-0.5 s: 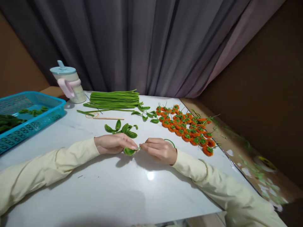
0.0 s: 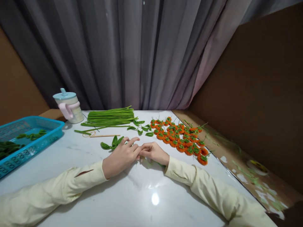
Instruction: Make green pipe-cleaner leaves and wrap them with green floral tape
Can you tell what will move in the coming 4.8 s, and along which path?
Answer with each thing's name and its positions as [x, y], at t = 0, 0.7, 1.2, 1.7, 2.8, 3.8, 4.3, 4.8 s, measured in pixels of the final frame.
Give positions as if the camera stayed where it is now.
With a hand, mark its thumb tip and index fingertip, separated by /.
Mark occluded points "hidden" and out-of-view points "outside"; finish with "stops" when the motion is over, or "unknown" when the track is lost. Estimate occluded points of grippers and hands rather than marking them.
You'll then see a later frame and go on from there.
green pipe-cleaner leaf: [126, 160] [130, 151] [132, 152] hidden hidden hidden hidden hidden
left hand: [140, 154]/[138, 154] [138, 154]/[136, 158] [137, 155]/[135, 154] [135, 151]/[132, 156] [133, 153]/[133, 158] [136, 158]/[129, 168] [139, 153]/[131, 161] [138, 152]/[134, 161]
right hand: [138, 152]/[138, 154] [139, 158]/[137, 158] [138, 155]/[137, 158] [138, 157]/[137, 159] [138, 155]/[139, 159] [138, 165]/[135, 167] [139, 162]/[136, 160] [140, 155]/[138, 158]

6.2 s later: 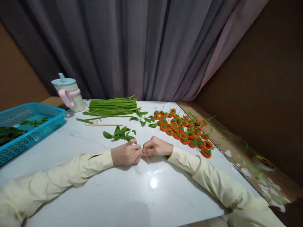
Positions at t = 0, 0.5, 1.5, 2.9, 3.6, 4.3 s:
left hand: [141, 153]/[137, 157] [140, 151]/[136, 156] [141, 151]/[137, 156] [142, 158]/[138, 162] [143, 157]/[139, 160] [144, 161]/[137, 165]
right hand: [143, 155]/[144, 158] [145, 153]/[141, 156] [144, 153]/[141, 157] [148, 161]/[148, 163] [147, 159]/[146, 162] [147, 162]/[150, 165]

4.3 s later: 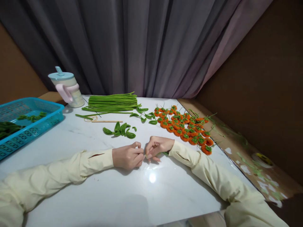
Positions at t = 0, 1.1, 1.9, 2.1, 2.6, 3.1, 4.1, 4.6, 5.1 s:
green pipe-cleaner leaf: hidden hidden hidden hidden [138, 141] [141, 135] [143, 110] stops
green floral tape roll: [167, 153] [168, 151] [166, 150] [167, 153] [169, 146] [171, 146] [167, 148] [164, 149] [162, 150]
left hand: [144, 157]/[137, 162] [139, 145]/[137, 147] [134, 138]/[142, 133] [137, 140]/[140, 137] [138, 141]/[139, 140] [134, 139]/[141, 132] [132, 147]/[127, 153] [131, 140]/[135, 143] [137, 140]/[137, 143]
right hand: [148, 159]/[150, 162] [151, 148]/[140, 145] [146, 132]/[143, 144] [143, 140]/[141, 142] [143, 139]/[147, 147] [146, 141]/[150, 149] [148, 103]/[151, 102] [143, 141]/[148, 141] [140, 144]/[142, 144]

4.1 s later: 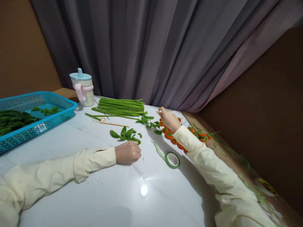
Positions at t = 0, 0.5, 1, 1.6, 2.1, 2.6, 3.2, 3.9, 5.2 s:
green floral tape roll: [172, 160] [170, 161] [169, 161] [170, 161] [170, 161] [170, 161] [170, 161] [170, 162] [167, 169]
green pipe-cleaner leaf: [114, 134] [114, 134] [114, 134] [114, 134] [114, 134] [114, 134] [115, 136] [123, 147] [142, 150]
left hand: [138, 154]/[132, 159] [139, 147]/[142, 150] [144, 147]/[144, 150] [145, 144]/[143, 146] [145, 141]/[143, 145] [145, 150]/[142, 151] [123, 135]/[125, 123] [125, 148]/[127, 147] [140, 153]/[146, 149]
right hand: [157, 113]/[159, 112] [149, 149]/[154, 150] [148, 152]/[149, 152] [150, 152]/[150, 153] [151, 151]/[151, 152] [150, 152]/[150, 153] [151, 151]/[146, 150] [151, 151]/[148, 149] [148, 150]/[147, 151]

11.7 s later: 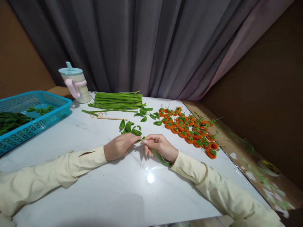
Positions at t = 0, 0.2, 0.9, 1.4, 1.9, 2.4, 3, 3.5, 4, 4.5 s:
green floral tape roll: [165, 160] [165, 160] [165, 160] [166, 163] [166, 163] [165, 158] [165, 160] [168, 165] [170, 150] [171, 149]
green pipe-cleaner leaf: [142, 139] [142, 139] [141, 141] [140, 145] [136, 148] [137, 145] [136, 148] [135, 152] stops
left hand: [136, 144]/[142, 139] [134, 143]/[144, 140] [136, 142]/[141, 142] [139, 143]/[140, 145] [140, 143]/[140, 147] [135, 142]/[138, 144] [140, 141]/[139, 145] [144, 142]/[140, 147] [144, 146]/[139, 151] [142, 145]/[139, 150]
right hand: [145, 141]/[143, 145] [145, 141]/[143, 144] [143, 144]/[142, 145] [142, 146]/[143, 145] [141, 147]/[145, 147] [144, 142]/[143, 143] [143, 145]/[145, 144] [144, 147]/[145, 147] [149, 150]/[141, 152] [145, 147]/[142, 146]

